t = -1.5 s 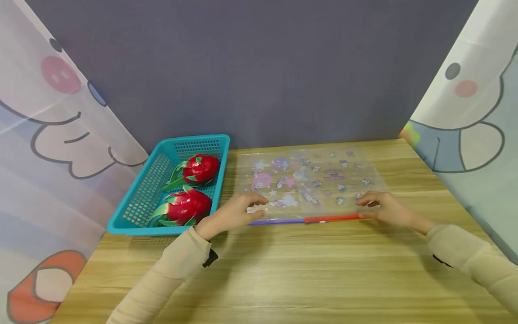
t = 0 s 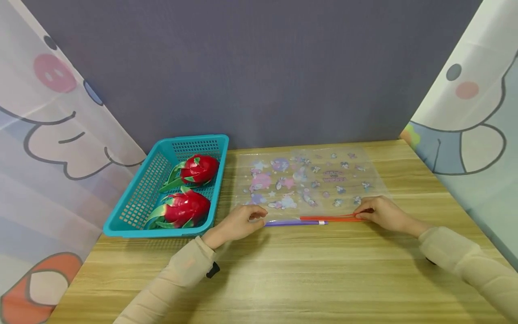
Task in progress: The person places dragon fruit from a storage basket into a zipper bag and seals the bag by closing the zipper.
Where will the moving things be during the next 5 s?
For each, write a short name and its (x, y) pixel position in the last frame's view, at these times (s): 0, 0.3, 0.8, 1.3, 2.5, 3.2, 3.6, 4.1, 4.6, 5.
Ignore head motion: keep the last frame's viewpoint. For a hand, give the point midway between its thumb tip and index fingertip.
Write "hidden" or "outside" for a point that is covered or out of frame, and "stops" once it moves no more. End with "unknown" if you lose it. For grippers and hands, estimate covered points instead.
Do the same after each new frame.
clear zipper bag with red zip: (338, 184) (336, 181) (330, 181) (319, 181) (315, 179) (297, 175) (300, 173) (299, 166) (302, 173) (301, 175)
left hand: (266, 221) (266, 220) (271, 216) (277, 196) (282, 176) (270, 184) (262, 188) (262, 189) (270, 197) (274, 198)
right hand: (360, 220) (357, 218) (340, 211) (319, 203) (296, 196) (319, 160) (326, 153) (332, 140) (327, 147) (322, 152)

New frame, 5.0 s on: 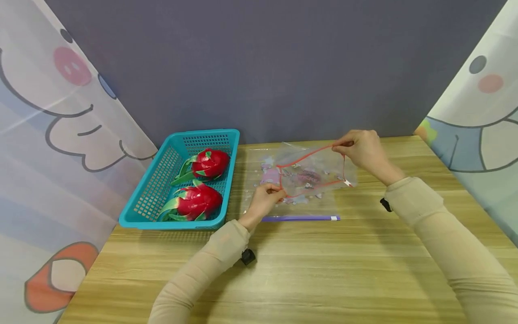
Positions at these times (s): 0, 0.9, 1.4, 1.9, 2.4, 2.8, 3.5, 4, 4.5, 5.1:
red dragon fruit: (196, 201) (196, 201) (196, 201) (196, 201) (198, 203) (198, 202) (199, 202) (199, 201) (197, 198) (196, 181)
left hand: (285, 194) (276, 220) (242, 208) (198, 185) (193, 192) (189, 200) (192, 204) (193, 203) (189, 200) (188, 182)
right hand: (336, 148) (331, 154) stops

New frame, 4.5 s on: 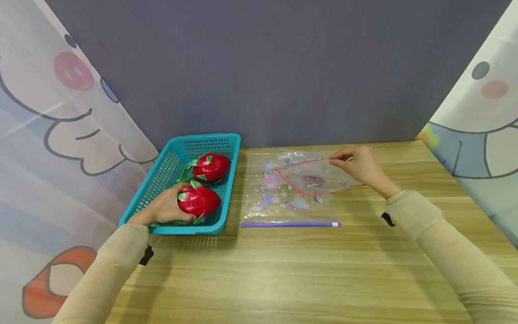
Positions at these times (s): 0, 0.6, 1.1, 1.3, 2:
red dragon fruit: (197, 202) (196, 184) (201, 178) (206, 177) hidden
left hand: (189, 204) (189, 186) (195, 179) (200, 177) unknown

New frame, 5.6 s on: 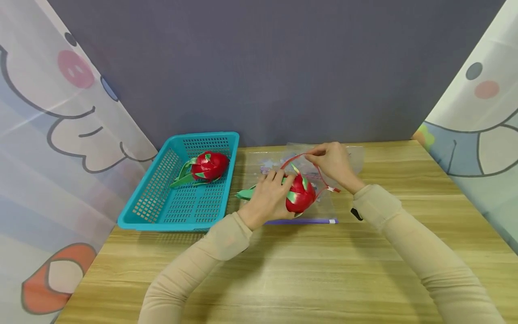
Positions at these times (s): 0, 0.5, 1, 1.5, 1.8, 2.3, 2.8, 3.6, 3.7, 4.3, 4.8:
clear zipper bag with red zip: (319, 174) (320, 176) (319, 178) (317, 179) (316, 178) (314, 175) (312, 174) (308, 177) (309, 177) (313, 178) (313, 179)
red dragon fruit: (295, 193) (294, 188) (293, 178) (293, 181) (294, 182) (296, 178) (297, 178) (304, 180) stops
left hand: (297, 195) (293, 190) (293, 177) (293, 177) (294, 178) (301, 174) (294, 179) (279, 178) (280, 178) (281, 173) (282, 168)
right hand: (308, 155) (304, 160) (301, 160) (307, 159) (307, 157) (312, 150) (315, 147) (319, 147) (320, 147) (331, 152) (342, 170)

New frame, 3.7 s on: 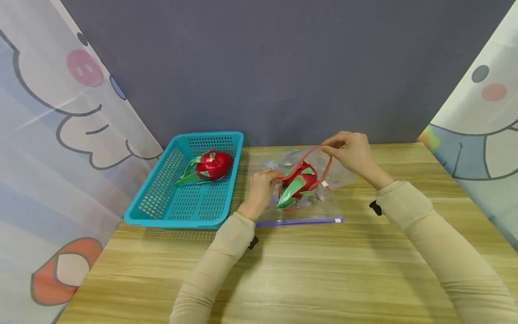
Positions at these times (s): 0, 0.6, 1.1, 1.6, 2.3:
clear zipper bag with red zip: (312, 177) (316, 179) (316, 179) (318, 179) (317, 153)
red dragon fruit: (300, 182) (300, 182) (300, 182) (300, 182) (317, 161)
left hand: (283, 178) (284, 173) (285, 168) (288, 164) (288, 133)
right hand: (324, 148) (335, 153) (345, 171) (351, 195) (358, 156)

